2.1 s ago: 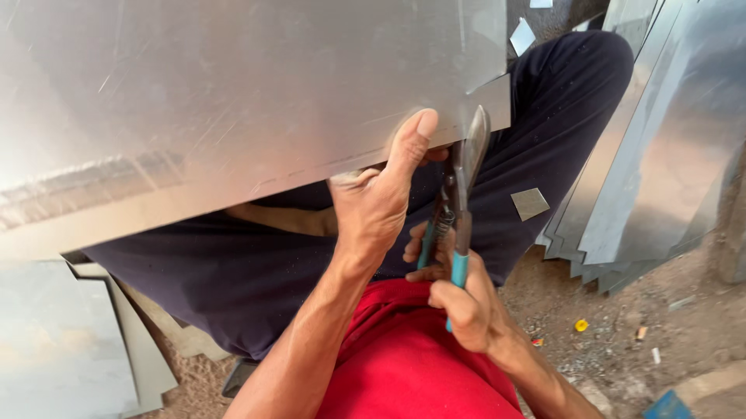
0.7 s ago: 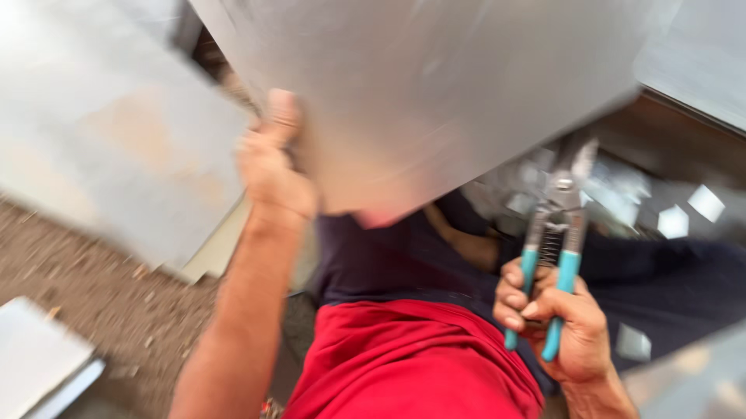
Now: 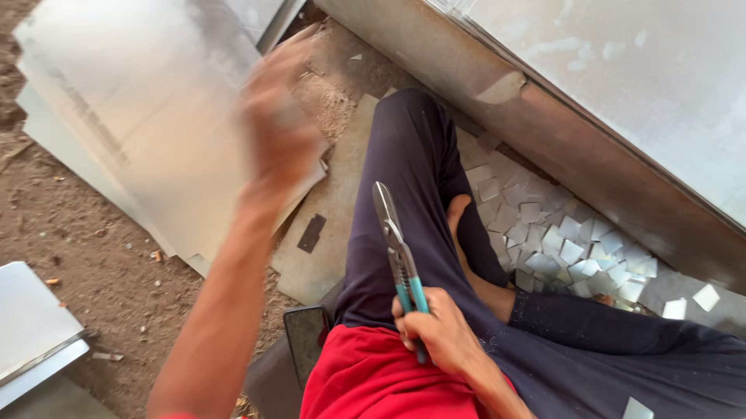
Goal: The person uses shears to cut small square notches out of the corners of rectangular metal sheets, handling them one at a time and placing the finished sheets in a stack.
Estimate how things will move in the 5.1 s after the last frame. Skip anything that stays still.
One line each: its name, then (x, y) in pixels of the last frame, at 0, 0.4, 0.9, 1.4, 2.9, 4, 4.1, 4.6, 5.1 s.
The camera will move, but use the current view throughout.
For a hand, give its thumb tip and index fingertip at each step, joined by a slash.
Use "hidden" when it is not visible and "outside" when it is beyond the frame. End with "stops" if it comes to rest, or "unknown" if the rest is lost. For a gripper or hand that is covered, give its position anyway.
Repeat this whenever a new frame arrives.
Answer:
metal shears with teal handles: (399, 256) (575, 314) (553, 302) (556, 280) (639, 365) (562, 310) (565, 298) (575, 293) (609, 352)
rectangular metal sheet: (641, 70) (641, 70) (718, 152) (684, 159) (648, 187) (730, 192) (715, 190) (705, 191) (690, 171)
left hand: (316, 92)/(306, 55) (577, 134)/(573, 103) (555, 201)/(557, 187) (548, 205)/(553, 200) (707, 315)/(700, 302) (561, 212)/(565, 206) (561, 210)/(563, 204) (575, 215)/(575, 211) (658, 209)/(644, 237)
right hand: (408, 318)/(401, 320) (541, 362)/(532, 356) (539, 384)/(516, 328) (540, 352)/(524, 322) (597, 399)/(588, 386) (551, 392)/(527, 340) (548, 374)/(526, 319) (555, 356)/(544, 340) outside/(571, 370)

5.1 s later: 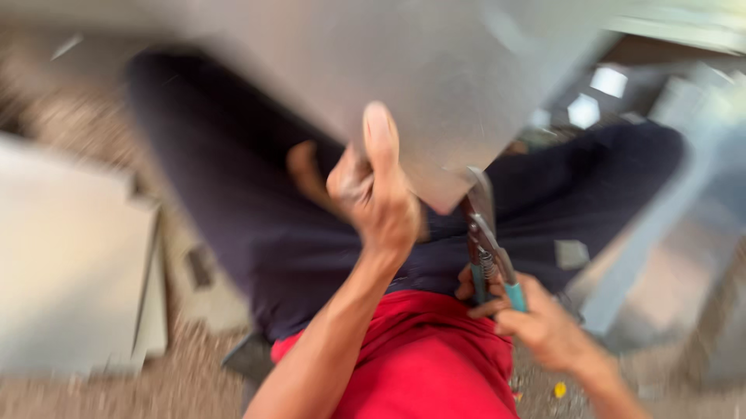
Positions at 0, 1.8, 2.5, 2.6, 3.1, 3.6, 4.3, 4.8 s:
metal shears with teal handles: (485, 242) (502, 247) (443, 226) (438, 215) (432, 205) (454, 224) (532, 244) (522, 240)
rectangular metal sheet: (408, 52) hidden (403, 41) (403, 46) (402, 58) (453, 53) (439, 89) (395, 85)
right hand: (497, 317)/(466, 276) (478, 297)/(471, 293) (449, 314)/(418, 262) (450, 303)/(421, 252) (440, 275)/(423, 257) (476, 286)/(464, 277) (507, 310)/(491, 268) (533, 299)/(524, 292)

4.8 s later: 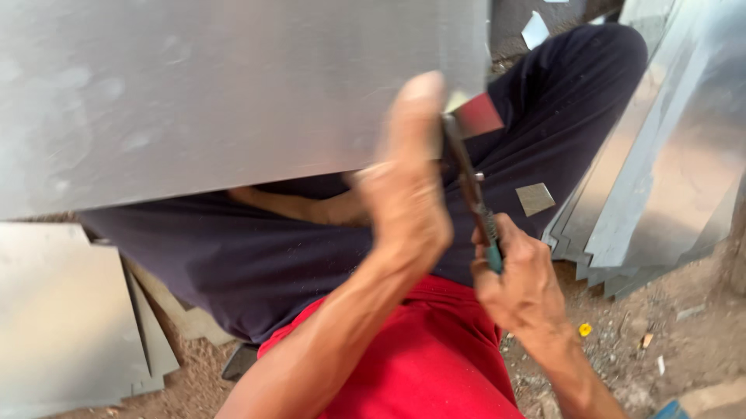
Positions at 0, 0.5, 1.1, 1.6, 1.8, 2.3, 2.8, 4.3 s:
metal shears with teal handles: (472, 192) (472, 215) (347, 214) (352, 207) (364, 213) (451, 191) (451, 181) (138, 367)
rectangular metal sheet: (227, 76) (209, 55) (376, 11) (373, 11) (387, 4) (221, 80) (230, 91) (11, 374)
left hand: (424, 99)/(424, 97) (42, 215)/(41, 180) (237, 180)/(239, 161) (211, 132)/(228, 160) (158, 70)/(209, 116) (411, 108)/(415, 97) (418, 117)/(418, 104) outside
right hand: (495, 256)/(487, 249) (456, 281)/(448, 281) (363, 306)/(337, 249) (363, 278)/(363, 282) (382, 284)/(373, 273) (439, 272)/(415, 223) (434, 258)/(422, 245) (188, 392)/(192, 392)

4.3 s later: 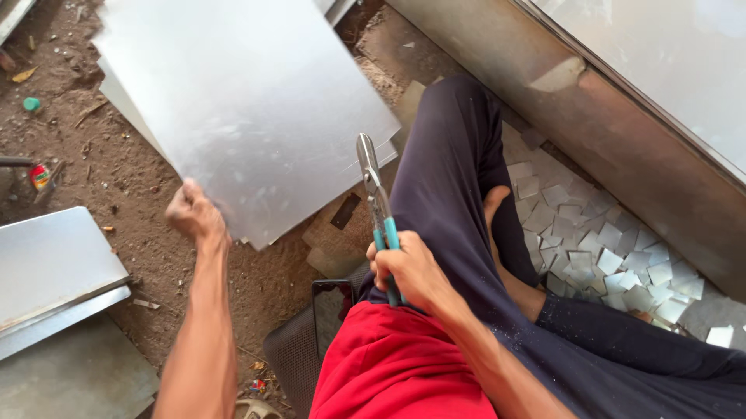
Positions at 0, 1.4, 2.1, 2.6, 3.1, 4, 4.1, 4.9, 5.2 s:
metal shears with teal handles: (378, 213) (609, 291) (604, 278) (667, 372) (695, 373) (624, 352) (620, 357) (608, 288) (601, 291)
rectangular metal sheet: (245, 105) (321, 119) stops
rectangular metal sheet: (670, 58) outside outside (667, 111) (710, 172) (627, 121) (622, 122) outside outside
left hand: (196, 185)/(206, 201) (624, 186)/(632, 179) (647, 144)/(625, 167) (731, 249)/(700, 261) outside (581, 162)/(588, 146) (503, 68)/(518, 71) (623, 206)/(628, 198) (675, 135)/(634, 169)
right hand: (381, 262)/(372, 263) (578, 364)/(557, 303) (575, 332)/(565, 324) outside/(610, 358) (650, 407)/(641, 361) (601, 391)/(598, 381) (586, 399)/(579, 392) (582, 345)/(569, 321) (572, 343)/(566, 342)

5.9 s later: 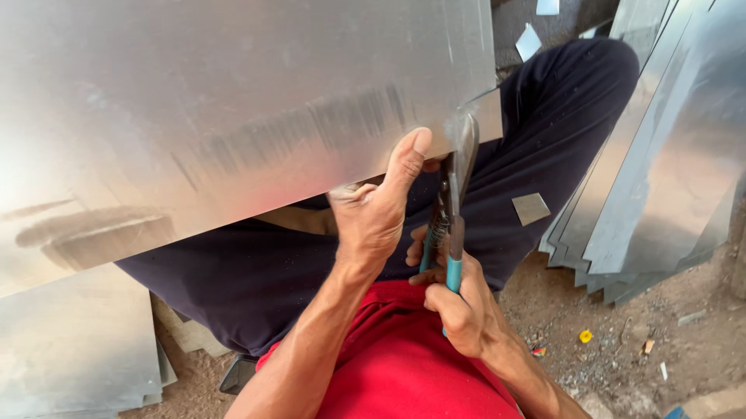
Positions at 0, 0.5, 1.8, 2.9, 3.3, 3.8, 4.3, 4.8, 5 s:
metal shears with teal handles: (451, 213) (455, 210) (303, 228) (451, 226) (438, 203) (439, 195) (426, 215) (316, 239) (301, 229)
rectangular metal sheet: (239, 93) (256, 99) outside (93, 127) (195, 103) (129, 125) (71, 135) (9, 193) outside
left hand: (423, 144)/(420, 132) (415, 144)/(408, 134) (173, 227)/(180, 205) (348, 158)/(359, 149) (390, 139)/(394, 129) (331, 124)/(305, 106) outside (176, 223)/(184, 207) (172, 223)/(180, 208)
right hand: (435, 293)/(415, 237) (442, 274)/(437, 268) (333, 311)/(303, 263) (436, 315)/(415, 255) (431, 283)/(407, 241) (471, 242)/(471, 233) (437, 273)/(433, 273) (348, 322)/(318, 269) (332, 309)/(304, 262)

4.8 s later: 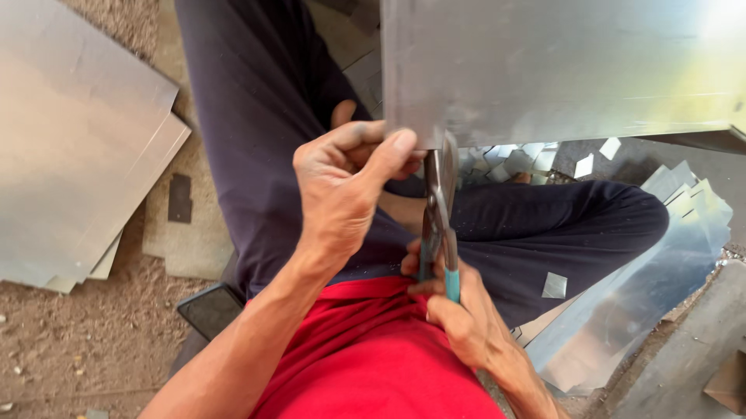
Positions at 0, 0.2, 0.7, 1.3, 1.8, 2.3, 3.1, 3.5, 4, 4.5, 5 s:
metal shears with teal handles: (441, 223) (438, 209) (442, 212) (545, 278) (535, 254) (516, 266) (254, 301) (271, 262) (459, 244) (445, 244) (453, 221)
rectangular metal sheet: (571, 58) (550, 56) (556, 66) (504, 73) (527, 85) (459, 47) outside outside stops
rectangular metal sheet: hidden hidden hidden hidden hidden hidden outside outside outside (619, 7) (570, 51)
left hand: (404, 140)/(405, 131) (402, 138)/(404, 130) (413, 66)/(398, 113) (594, 194)/(584, 188) (587, 194)/(579, 184) (573, 184)/(554, 166) outside outside (422, 74)/(393, 3) (407, 146)/(409, 129) (420, 152)/(426, 137)
right hand: (438, 309)/(415, 250) (433, 290)/(411, 237) (434, 277)/(429, 276) (511, 334)/(493, 281) (505, 311)/(492, 274) (519, 324)/(510, 314) (273, 351)/(247, 345) (307, 328)/(301, 326) (447, 298)/(442, 291) (449, 336)/(419, 277) (448, 304)/(422, 254)

